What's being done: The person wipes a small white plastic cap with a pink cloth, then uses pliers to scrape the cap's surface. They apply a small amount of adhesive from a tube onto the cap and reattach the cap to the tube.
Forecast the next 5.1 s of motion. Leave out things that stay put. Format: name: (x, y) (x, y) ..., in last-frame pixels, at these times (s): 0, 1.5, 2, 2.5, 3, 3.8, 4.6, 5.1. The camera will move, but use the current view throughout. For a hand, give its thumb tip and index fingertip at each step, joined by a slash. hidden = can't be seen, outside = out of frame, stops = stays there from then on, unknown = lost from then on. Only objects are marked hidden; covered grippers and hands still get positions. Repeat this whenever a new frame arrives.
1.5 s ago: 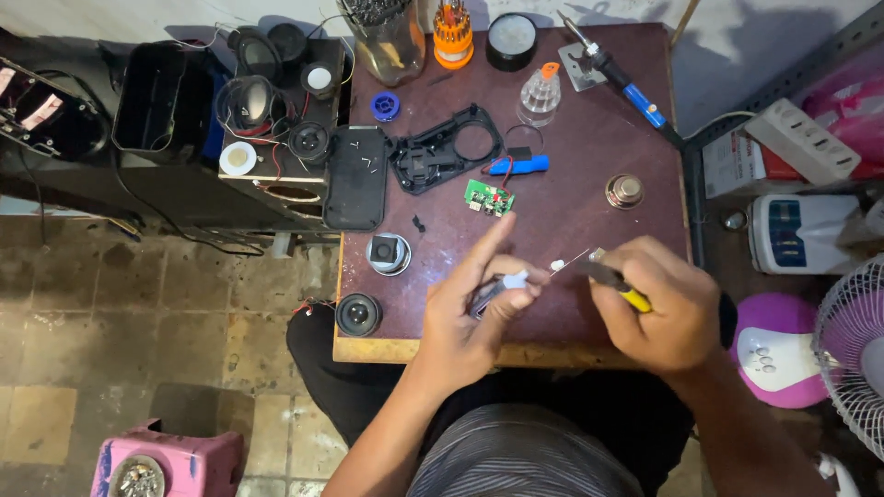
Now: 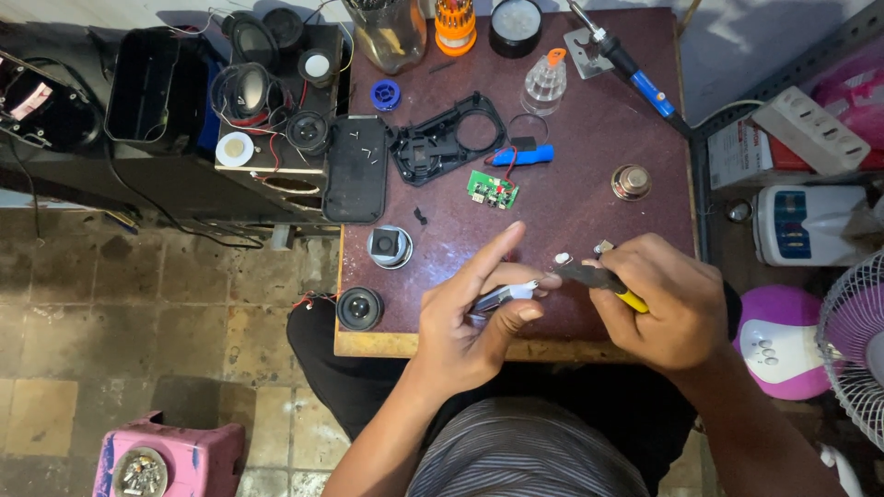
left hand: (538, 307)/(518, 228) (541, 297)/(520, 227) (548, 305)/(533, 226) (544, 302)/(543, 248) (545, 304)/(542, 248) (539, 297)/(527, 239) (543, 294)/(542, 254) (537, 292)/(539, 258)
right hand: (598, 275)/(595, 266) (599, 275)/(597, 263) (601, 268)/(598, 265) (595, 274)/(583, 235) (612, 265)/(590, 243) (608, 277)/(593, 265) (621, 269)/(599, 254) (621, 279)/(593, 263)

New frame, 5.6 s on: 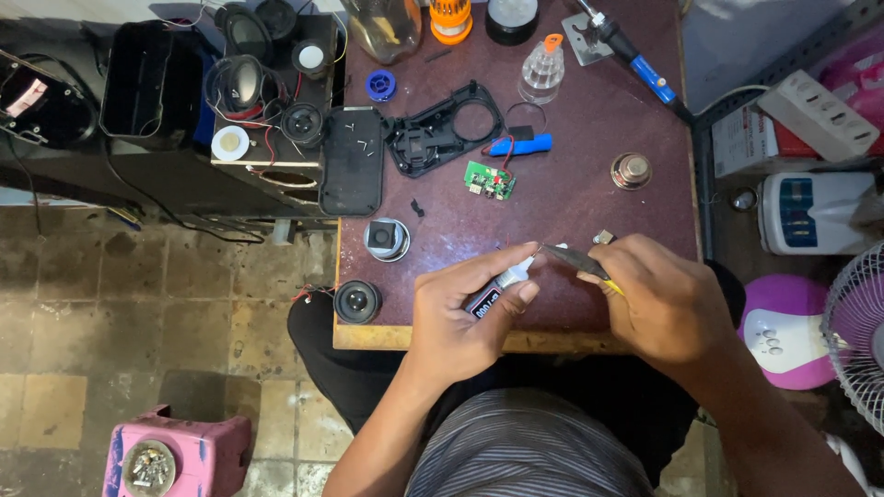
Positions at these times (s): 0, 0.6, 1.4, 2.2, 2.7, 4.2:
yellow-handled pliers: (598, 271) (608, 268) (611, 262) (638, 254) (606, 274) (627, 269)
thin metal needle: hidden (547, 245) (546, 241) (580, 222) (553, 272) (565, 271)
left hand: (534, 284)/(535, 249) (537, 284)/(539, 247) (536, 281)/(539, 246) (531, 290)/(529, 246) (544, 304)/(549, 270) (541, 315)/(547, 276)
right hand: (618, 276)/(591, 256) (638, 266)/(600, 245) (643, 263)/(603, 240) (613, 247)/(610, 243) (564, 274)/(559, 258) (608, 258)/(600, 245)

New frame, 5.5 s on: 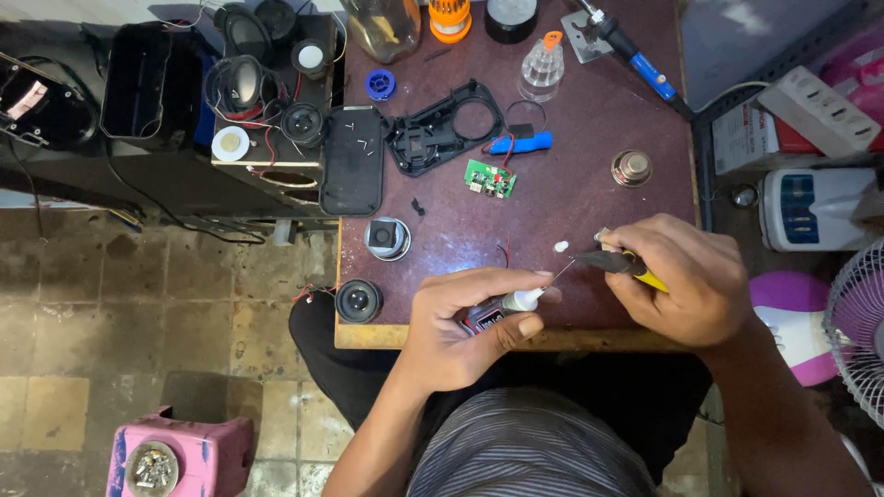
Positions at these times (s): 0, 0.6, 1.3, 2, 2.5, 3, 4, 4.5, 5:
small glue tube: (500, 308) (502, 308) (503, 299) (488, 294) (467, 267) (462, 260) (489, 296) (504, 323) (506, 320)
yellow-handled pliers: (630, 266) (631, 266) (618, 268) (619, 259) (579, 223) (553, 295) (563, 299) stops
small white plastic cap: (561, 246) (561, 246) (561, 246) (561, 246) (561, 246) (561, 246) (620, 236) (577, 273) (561, 281)
left hand: (542, 320)/(546, 283) (543, 319)/(549, 280) (544, 302)/(549, 262) (523, 293)/(528, 259) (487, 272)/(481, 236) (472, 254)/(471, 223) (526, 301)/(523, 263) (547, 335)/(549, 296) (545, 332)/(551, 293)
right hand: (613, 258)/(610, 241) (619, 253)/(618, 237) (614, 258)/(603, 238) (609, 249)/(594, 220) (581, 243)/(582, 222) (555, 310)/(548, 284) (630, 233)/(609, 225) (591, 265)/(573, 265) (573, 270)/(560, 273)

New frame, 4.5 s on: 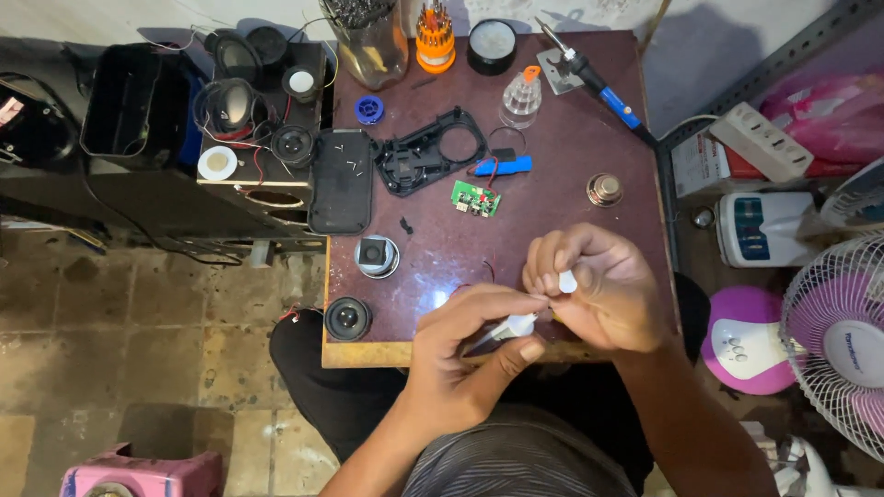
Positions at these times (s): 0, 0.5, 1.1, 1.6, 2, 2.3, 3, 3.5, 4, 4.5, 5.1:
small glue tube: (500, 331) (501, 329) (491, 322) (489, 322) (487, 321) (487, 320) (484, 323) (484, 323) (487, 319) stops
small white plastic cap: (568, 282) (555, 290) (543, 284) (541, 284) (540, 287) (541, 286) (540, 287) (542, 281) (535, 291) stops
left hand: (540, 342)/(541, 305) (538, 339)/(542, 302) (526, 328)/(531, 293) (525, 328)/(530, 292) (523, 327)/(527, 292) (523, 326)/(527, 290) (521, 328)/(523, 293) (523, 326)/(522, 290) (528, 324)/(525, 289) (532, 324)/(514, 259) (530, 321)/(518, 265)
right hand: (579, 275)/(562, 276) (562, 280)/(549, 284) (551, 277)/(540, 278) (551, 280)/(541, 278) (546, 283)/(542, 278) (539, 284)/(542, 279) (543, 283)/(537, 280) (556, 275)/(541, 268) (547, 285)/(526, 272) stops

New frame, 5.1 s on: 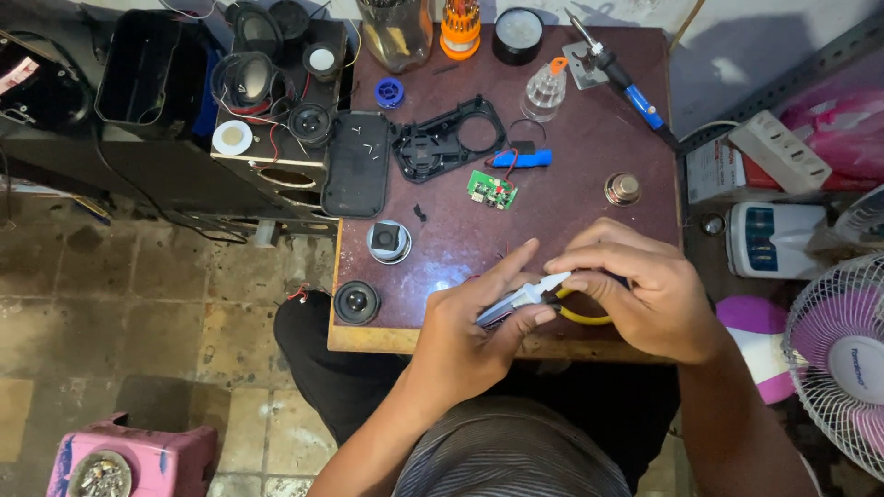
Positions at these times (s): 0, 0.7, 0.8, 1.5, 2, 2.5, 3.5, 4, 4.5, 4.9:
small glue tube: (508, 304) (515, 307) (515, 308) (513, 307) (512, 306) (522, 318) (519, 314) stops
small white plastic cap: (554, 280) (555, 287) (555, 287) (565, 281) (580, 266) (621, 276) (578, 286) (560, 293) (553, 289) (553, 292)
left hand: (547, 314)/(539, 256) (554, 317)/(542, 251) (553, 317)/(542, 249) (551, 315)/(538, 249) (548, 312)/(538, 248) (563, 326)/(554, 259) (560, 321)/(546, 249) stops
right hand: (566, 277)/(547, 266) (565, 284)/(550, 277) (565, 284)/(550, 278) (576, 275)/(561, 272) (595, 261)/(569, 261) (625, 273)/(599, 280) (593, 279)/(567, 269) (577, 292)/(553, 279) (560, 291)/(569, 290) (571, 290)/(558, 285)

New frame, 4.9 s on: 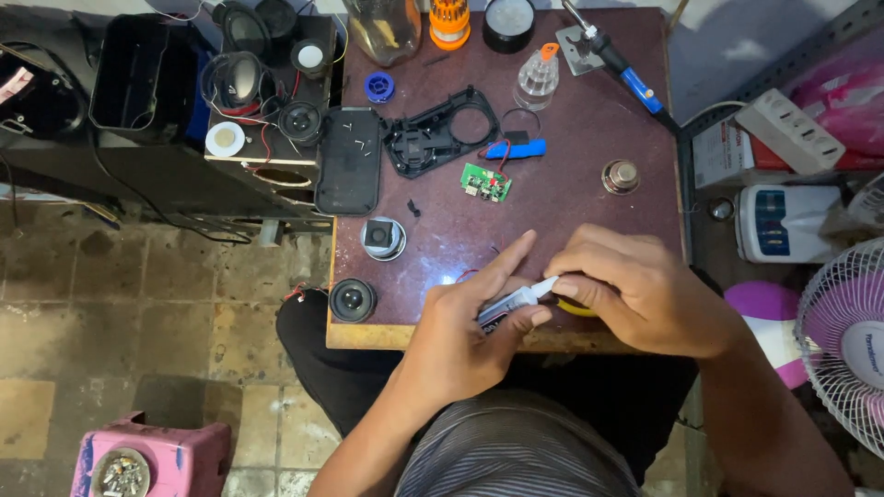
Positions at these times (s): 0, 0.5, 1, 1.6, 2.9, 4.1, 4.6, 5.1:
small glue tube: (507, 305) (502, 304) (501, 298) (502, 294) (511, 294) (510, 292) (511, 278) (517, 274)
small white plastic cap: (544, 286) (538, 289) (538, 282) (551, 282) (552, 278) (553, 274) (549, 247) (539, 250)
left hand: (546, 314)/(532, 233) (536, 314)/(534, 233) (537, 310)/(532, 228) (524, 305)/(542, 288) (531, 303)/(548, 276) (535, 302)/(549, 271) (530, 284)/(543, 267) (519, 266)/(547, 276)
right hand: (562, 284)/(550, 279) (553, 285)/(555, 290) (545, 283)/(540, 286) (551, 274)/(543, 275) (556, 256)/(575, 297) (554, 260)/(558, 291) (545, 250)/(528, 242) (527, 252)/(526, 249)

